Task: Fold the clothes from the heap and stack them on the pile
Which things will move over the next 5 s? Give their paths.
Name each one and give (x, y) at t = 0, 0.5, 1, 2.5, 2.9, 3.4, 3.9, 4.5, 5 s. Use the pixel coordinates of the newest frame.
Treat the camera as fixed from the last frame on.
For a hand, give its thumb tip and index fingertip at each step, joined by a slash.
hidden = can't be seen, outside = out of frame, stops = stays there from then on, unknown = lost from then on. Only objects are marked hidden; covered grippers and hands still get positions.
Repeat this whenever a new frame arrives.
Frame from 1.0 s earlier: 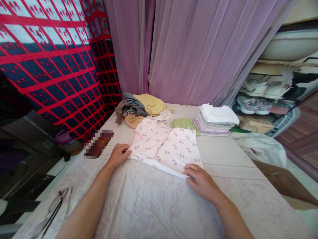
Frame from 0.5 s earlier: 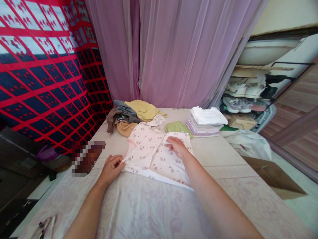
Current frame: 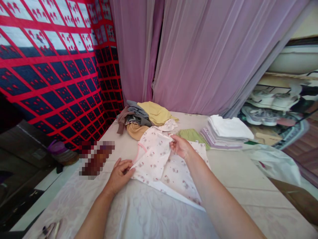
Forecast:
white patterned shirt with pink collar: (166, 165) (164, 157) (169, 158) (173, 159) (173, 159) (174, 159) (173, 158) (173, 157) (168, 159)
left hand: (134, 169)/(133, 172) (136, 170)/(136, 161) (136, 167)/(134, 155) (137, 161)/(135, 159) (136, 162)/(132, 153) (143, 166)/(145, 158) (168, 186)/(168, 171) (169, 188)/(169, 171) (161, 176)/(165, 174)
right hand: (170, 135)/(171, 135) (166, 132)/(165, 129) (206, 169)/(208, 170) (213, 180)/(212, 169) (214, 180)/(213, 173) (220, 177)/(214, 171) (216, 175)/(216, 168) (198, 184)/(194, 175) (155, 128)/(151, 124)

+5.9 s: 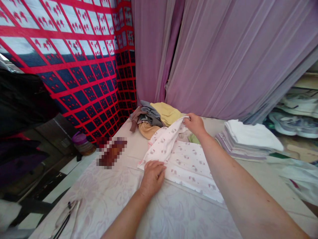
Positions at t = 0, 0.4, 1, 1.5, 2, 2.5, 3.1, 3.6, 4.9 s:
white patterned shirt with pink collar: (176, 159) (185, 159) stops
left hand: (162, 171)/(167, 169) (151, 169)/(155, 162) (145, 168)/(148, 167) (144, 169)/(147, 168) (144, 168)/(147, 167) (143, 169)/(147, 167) (167, 175)/(166, 163) (157, 168)/(159, 167) (152, 166)/(153, 165)
right hand: (184, 120)/(182, 119) (203, 133)/(201, 132) (222, 183)/(222, 186) (229, 192)/(220, 190) (231, 197)/(221, 195) (230, 197)/(222, 198) (174, 173)/(169, 163) (171, 157)/(172, 159) (172, 160)/(170, 156)

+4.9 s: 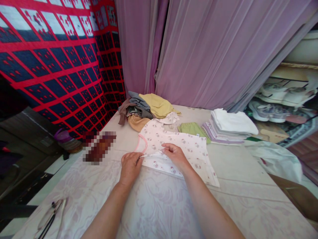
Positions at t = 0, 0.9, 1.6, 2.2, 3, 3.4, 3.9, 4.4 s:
left hand: (142, 157)/(144, 156) (139, 158)/(142, 152) (152, 165)/(154, 155) (151, 165)/(153, 163) (152, 164)/(151, 166) (152, 164)/(152, 165) (161, 161)/(164, 154) (166, 162)/(165, 150)
right hand: (162, 150)/(160, 147) (160, 146)/(158, 147) (157, 157)/(153, 151) (195, 174)/(192, 170) (207, 178)/(202, 178) (208, 178)/(201, 178) (200, 161)/(200, 158) (202, 162)/(200, 154)

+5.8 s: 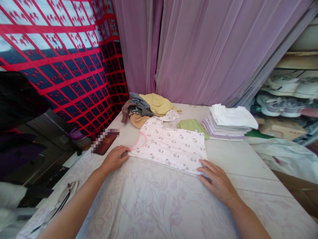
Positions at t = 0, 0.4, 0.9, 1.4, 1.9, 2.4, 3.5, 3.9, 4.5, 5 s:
white patterned shirt with pink collar: (169, 147) (169, 146) (171, 153) stops
left hand: (128, 155)/(130, 152) (128, 154)/(131, 153) (127, 164)/(130, 162) (160, 164)/(160, 151) (151, 167)/(153, 155) (151, 168)/(153, 158) (150, 166)/(153, 158) (157, 158)/(156, 159) (168, 166)/(164, 153) (161, 172)/(161, 155)
right hand: (200, 175)/(198, 171) (206, 172)/(197, 169) (213, 183)/(205, 180) (182, 170)/(179, 157) (189, 160)/(184, 156) (159, 148)/(159, 149) (161, 161)/(159, 151) (188, 167)/(186, 157) (187, 169)/(185, 158) (170, 147)/(167, 149)

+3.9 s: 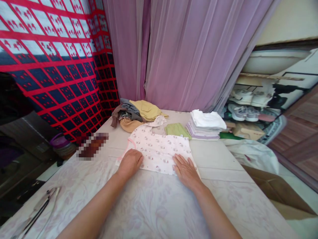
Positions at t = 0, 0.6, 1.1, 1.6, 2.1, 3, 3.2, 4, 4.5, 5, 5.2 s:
left hand: (145, 158)/(145, 160) (156, 166)/(152, 154) (149, 172)/(149, 155) (151, 172)/(150, 156) (151, 172)/(151, 158) (151, 171)/(151, 158) (151, 170)/(151, 157) (150, 163)/(150, 155) (143, 139)/(143, 136) (139, 131)/(136, 131) (139, 130)/(134, 130)
right hand: (174, 165)/(172, 157) (173, 167)/(172, 158) (157, 148)/(155, 150) (149, 149)/(149, 150) (150, 143)/(149, 142) (151, 143)/(152, 138) (151, 147)/(150, 140) (173, 154)/(172, 147) (188, 142)/(186, 137) (186, 139)/(184, 141) (189, 141)/(186, 142)

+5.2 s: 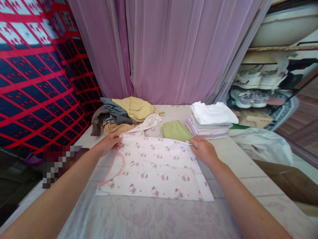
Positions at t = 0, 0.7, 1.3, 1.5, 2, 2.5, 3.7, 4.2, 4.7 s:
white patterned shirt with pink collar: (155, 167) (155, 175) (152, 174) (151, 175) (146, 174) (150, 178) (153, 174) stops
left hand: (126, 139)/(121, 139) (122, 155)/(121, 153) (119, 159)/(121, 155) (119, 159)/(121, 159) (117, 159)/(120, 159) (115, 160)/(117, 161) (119, 151)/(119, 145) (116, 152)/(118, 146) (115, 151)/(118, 147)
right hand: (192, 145)/(188, 146) (200, 160)/(192, 159) (157, 130)/(154, 130) (155, 128)/(154, 129) (167, 152)/(164, 155) (169, 214)/(172, 220) (194, 150)/(191, 148) (191, 152)/(191, 149) (195, 151)/(193, 147)

